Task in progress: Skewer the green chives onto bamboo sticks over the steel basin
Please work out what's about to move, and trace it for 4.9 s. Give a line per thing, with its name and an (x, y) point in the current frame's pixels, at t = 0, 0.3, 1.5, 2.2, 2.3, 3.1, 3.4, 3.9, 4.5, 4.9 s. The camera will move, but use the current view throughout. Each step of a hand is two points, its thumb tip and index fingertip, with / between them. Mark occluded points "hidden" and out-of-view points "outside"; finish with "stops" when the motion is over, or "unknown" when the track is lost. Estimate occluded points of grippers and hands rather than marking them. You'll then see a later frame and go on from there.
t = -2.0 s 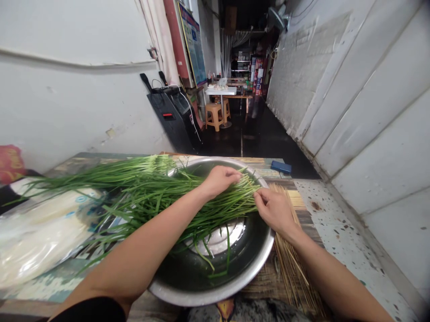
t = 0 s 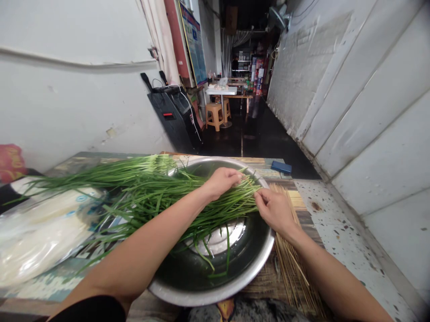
left hand: (243, 178)/(243, 183) (243, 177)/(242, 183) (245, 179)/(247, 181) (246, 179)/(247, 179) (245, 179)/(246, 179) (246, 178)/(247, 181) (244, 178)/(245, 177) (248, 186)/(252, 186) (239, 184)/(239, 185) (241, 178)/(243, 178)

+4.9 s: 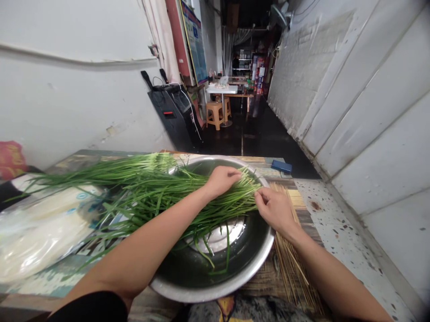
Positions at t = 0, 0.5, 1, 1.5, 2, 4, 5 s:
left hand: (241, 177)/(243, 177) (243, 177)/(245, 175) (245, 178)/(246, 177) (244, 178)/(246, 176) (244, 179)/(246, 176) (230, 185)/(234, 187) (244, 177)/(243, 174)

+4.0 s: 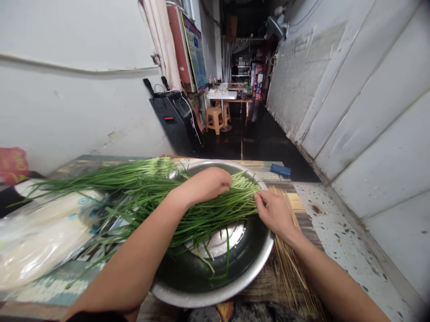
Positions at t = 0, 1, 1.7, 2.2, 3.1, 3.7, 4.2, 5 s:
left hand: (230, 189)/(234, 191) (243, 181)/(243, 178) (243, 182)/(243, 179) (244, 184)/(246, 182) (235, 180)/(236, 182) (242, 182)/(244, 179) stops

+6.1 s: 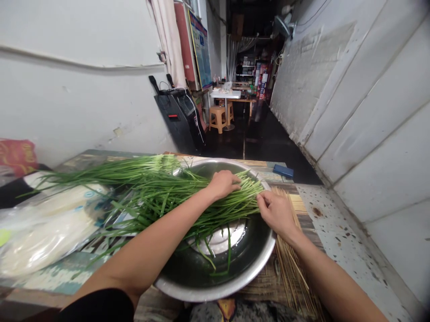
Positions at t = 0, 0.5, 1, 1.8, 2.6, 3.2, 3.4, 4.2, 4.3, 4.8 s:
left hand: (239, 187)/(241, 183) (234, 176)/(239, 175) (246, 181)/(248, 182) (245, 181)/(247, 179) (239, 176)/(242, 177) (243, 189)/(243, 191) (245, 187)/(244, 188) (238, 177)/(239, 179) (237, 177)/(238, 178) (242, 180)/(245, 180)

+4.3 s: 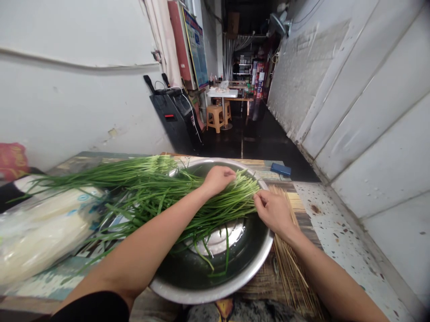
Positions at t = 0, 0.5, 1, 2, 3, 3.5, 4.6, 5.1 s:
left hand: (234, 177)/(236, 178) (239, 180)/(242, 179) (236, 184)/(239, 181) (238, 182)/(239, 182) (244, 181)/(243, 179) (244, 181)/(244, 180) (241, 181)/(245, 179) (241, 184)/(247, 185)

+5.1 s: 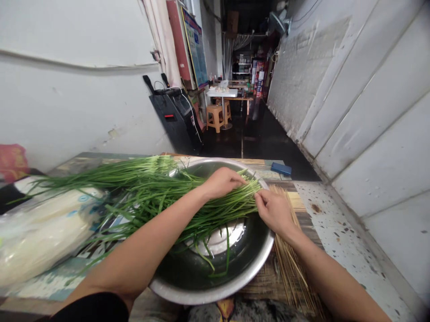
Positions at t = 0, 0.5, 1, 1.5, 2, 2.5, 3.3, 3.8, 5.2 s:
left hand: (241, 183)/(248, 185) (243, 181)/(240, 177) (241, 181)/(242, 182) (244, 181)/(245, 179) (245, 180)/(246, 178) (246, 182)/(249, 181) (245, 186)/(245, 190) (243, 179)/(245, 177) (243, 177)/(246, 177)

